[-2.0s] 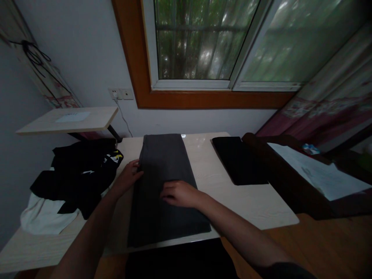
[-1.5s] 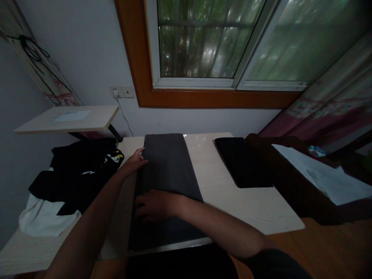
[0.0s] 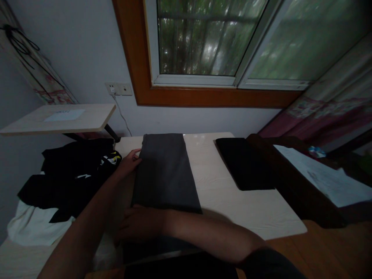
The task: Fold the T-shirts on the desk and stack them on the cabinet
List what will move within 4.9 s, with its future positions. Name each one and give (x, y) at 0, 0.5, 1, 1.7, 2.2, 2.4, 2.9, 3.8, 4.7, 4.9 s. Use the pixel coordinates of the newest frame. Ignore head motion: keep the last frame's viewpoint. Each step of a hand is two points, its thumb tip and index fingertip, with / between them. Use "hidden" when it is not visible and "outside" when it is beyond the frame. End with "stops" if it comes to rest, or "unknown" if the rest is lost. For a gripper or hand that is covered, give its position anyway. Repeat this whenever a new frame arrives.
left hand: (142, 159)/(141, 150) (143, 162)/(148, 154) (159, 171)/(162, 161) (159, 186)/(162, 173) (148, 193)/(150, 179) (143, 192)/(146, 180) (159, 167)/(161, 158) (148, 152)/(146, 143) (141, 181)/(142, 170) (141, 181)/(143, 170)
right hand: (123, 243)/(117, 243) (145, 206)/(139, 205) (177, 170)/(177, 160) (189, 179)/(187, 168) (189, 179)/(187, 169) (189, 179)/(187, 169) (176, 172)/(176, 161) (176, 178)/(178, 165) (149, 193)/(153, 176) (166, 190)/(169, 174)

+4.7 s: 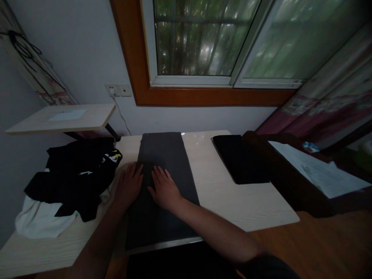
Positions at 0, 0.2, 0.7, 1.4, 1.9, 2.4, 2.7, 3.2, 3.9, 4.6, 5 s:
dark grey T-shirt: (164, 183) (164, 184) (167, 184) (165, 183) (165, 183) (167, 190) (167, 196) (167, 196) (168, 196) (168, 193) (170, 198)
left hand: (141, 177)/(142, 166) (141, 177)/(143, 166) (160, 187)/(163, 175) (128, 188)/(133, 177) (135, 181)/(140, 178) unknown
right hand: (149, 187)/(152, 172) (165, 184)/(168, 170) (181, 186)/(182, 172) (198, 181)/(190, 173) (192, 170)/(187, 169) (195, 175)/(192, 176) (197, 180)/(195, 182) (197, 178)/(195, 177) (197, 186)/(195, 187) (191, 174)/(188, 166) (197, 193)/(194, 186)

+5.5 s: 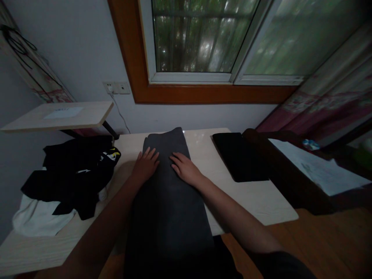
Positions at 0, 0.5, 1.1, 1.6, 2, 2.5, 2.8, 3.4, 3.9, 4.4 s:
dark grey T-shirt: (169, 195) (168, 194) (167, 191) (167, 191) (167, 191) (167, 191) (166, 192) (167, 192) (166, 188) (167, 187)
left hand: (158, 162)/(159, 154) (155, 153)/(153, 144) (157, 147)/(159, 140) (157, 146)/(158, 139) (156, 145)/(157, 139) (148, 151)/(151, 145) (140, 167)/(141, 157) (141, 175)/(141, 164) (142, 157)/(138, 147) (143, 149)/(138, 142)
right hand: (173, 166)/(170, 158) (177, 145)/(180, 139) (172, 147)/(168, 139) (171, 140)/(172, 134) (177, 138)/(179, 133) (185, 149)/(184, 142) (191, 161)/(187, 154) (191, 166)/(187, 167) (186, 149)/(184, 150) (185, 143)/(183, 144)

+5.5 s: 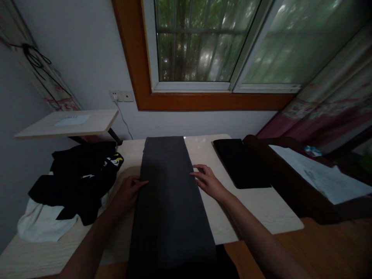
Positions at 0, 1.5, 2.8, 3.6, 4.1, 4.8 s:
dark grey T-shirt: (169, 195) (168, 186) (166, 171) (166, 171) (166, 172) (169, 196)
left hand: (138, 191)/(147, 182) (132, 200)/(144, 189) (143, 175)/(143, 164) (145, 160)/(142, 156) (145, 170)/(138, 158) (144, 196)/(143, 184)
right hand: (198, 180)/(190, 175) (201, 190)/(195, 182) (191, 173)/(186, 167) (189, 155)/(188, 153) (187, 166)/(188, 157) (194, 191)/(193, 171)

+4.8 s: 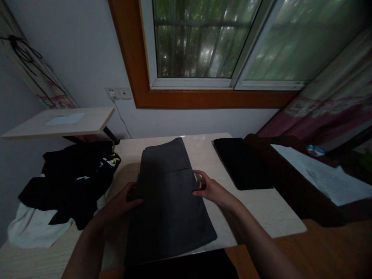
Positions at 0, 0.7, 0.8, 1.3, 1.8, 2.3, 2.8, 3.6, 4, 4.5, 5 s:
dark grey T-shirt: (167, 198) (166, 200) (166, 197) (166, 182) (167, 188) (167, 190) (166, 186) stops
left hand: (141, 199)/(141, 186) (131, 177)/(133, 170) (131, 169)/(133, 163) (147, 154)/(139, 150) (144, 163)/(139, 156) (145, 158)/(139, 151) (144, 152)/(139, 148) (165, 164)/(167, 155) (151, 160)/(152, 152) (135, 175)/(138, 164) (134, 184)/(144, 176)
right hand: (194, 193)/(193, 172) (196, 167)/(198, 169) (196, 160)/(197, 161) (183, 150)/(185, 145) (186, 157)/(186, 152) (186, 156)/(183, 151) (184, 149)/(181, 147) (166, 159)/(167, 150) (176, 157)/(179, 148) (189, 166)/(190, 157) (193, 176)/(192, 165)

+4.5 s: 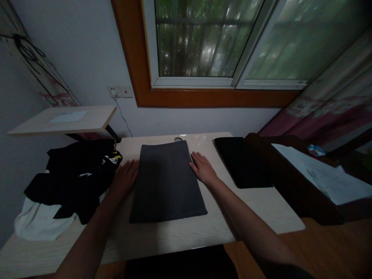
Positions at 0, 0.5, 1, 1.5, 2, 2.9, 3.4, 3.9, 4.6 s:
left hand: (136, 172)/(139, 162) (136, 180)/(145, 174) (134, 180)/(142, 174) (134, 178)/(141, 173) (134, 177)/(140, 173) (132, 176)/(137, 172) stops
right hand: (190, 164)/(190, 155) (194, 174)/(192, 163) (194, 175)/(191, 166) (194, 175)/(192, 171) stops

